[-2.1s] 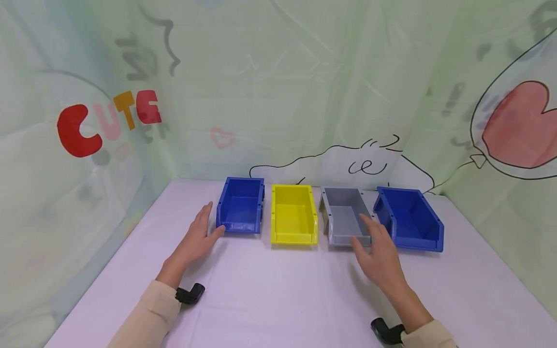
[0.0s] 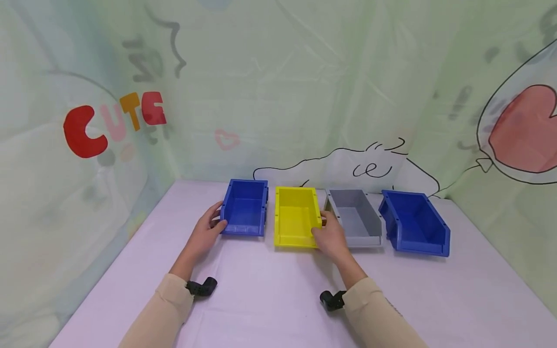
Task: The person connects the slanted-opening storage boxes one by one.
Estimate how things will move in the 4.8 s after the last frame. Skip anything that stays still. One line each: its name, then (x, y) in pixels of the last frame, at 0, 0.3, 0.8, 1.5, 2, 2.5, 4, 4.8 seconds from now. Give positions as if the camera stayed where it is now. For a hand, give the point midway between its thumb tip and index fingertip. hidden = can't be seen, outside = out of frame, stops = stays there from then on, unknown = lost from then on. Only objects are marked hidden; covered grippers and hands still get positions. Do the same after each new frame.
yellow storage box: (298, 217) (296, 218) (297, 210) (293, 201) (291, 202) stops
right hand: (331, 220) (329, 220) (332, 214) (326, 208) (324, 208) (323, 207) (321, 200) (315, 192)

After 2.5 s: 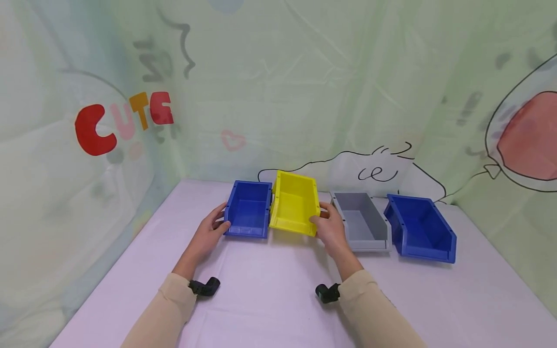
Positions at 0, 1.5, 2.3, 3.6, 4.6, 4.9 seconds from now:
right hand: (328, 209) (326, 203) (320, 195) (280, 205) stops

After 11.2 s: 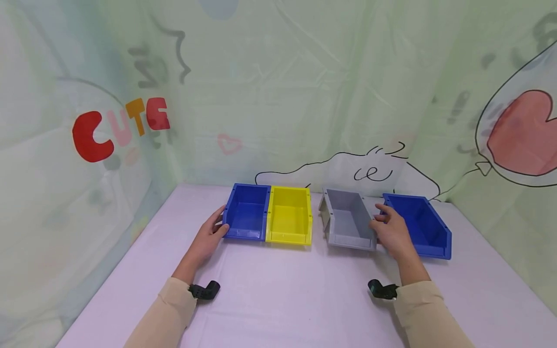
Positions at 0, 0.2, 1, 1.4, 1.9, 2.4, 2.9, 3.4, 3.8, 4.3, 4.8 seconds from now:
gray storage box: (349, 218) (349, 216) (345, 207) (341, 207) stops
right hand: (386, 213) (385, 211) (382, 202) (376, 203) (374, 202) (372, 202) (372, 202) (372, 200) (372, 201) (370, 201) (359, 193)

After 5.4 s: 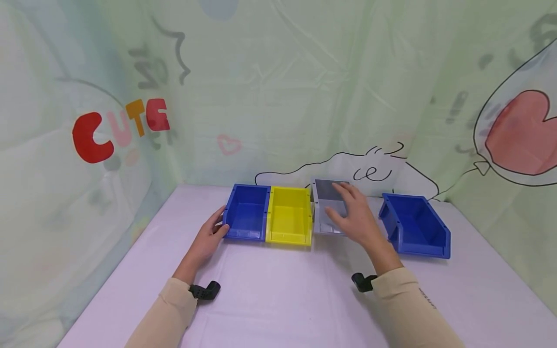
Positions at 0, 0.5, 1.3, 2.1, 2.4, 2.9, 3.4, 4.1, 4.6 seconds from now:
right hand: (342, 196) (326, 205) (323, 211) stops

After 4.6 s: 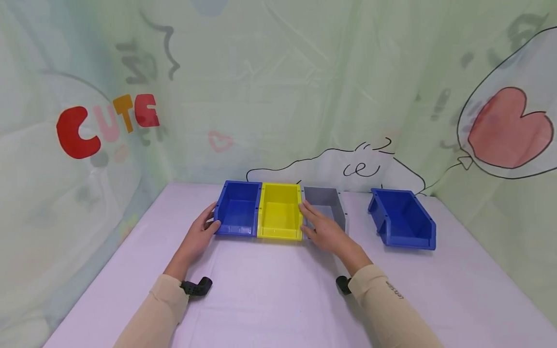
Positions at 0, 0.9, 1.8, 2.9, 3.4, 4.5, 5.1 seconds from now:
right hand: (313, 216) (312, 211) (349, 194) (399, 199) (419, 202) (439, 216) (437, 223)

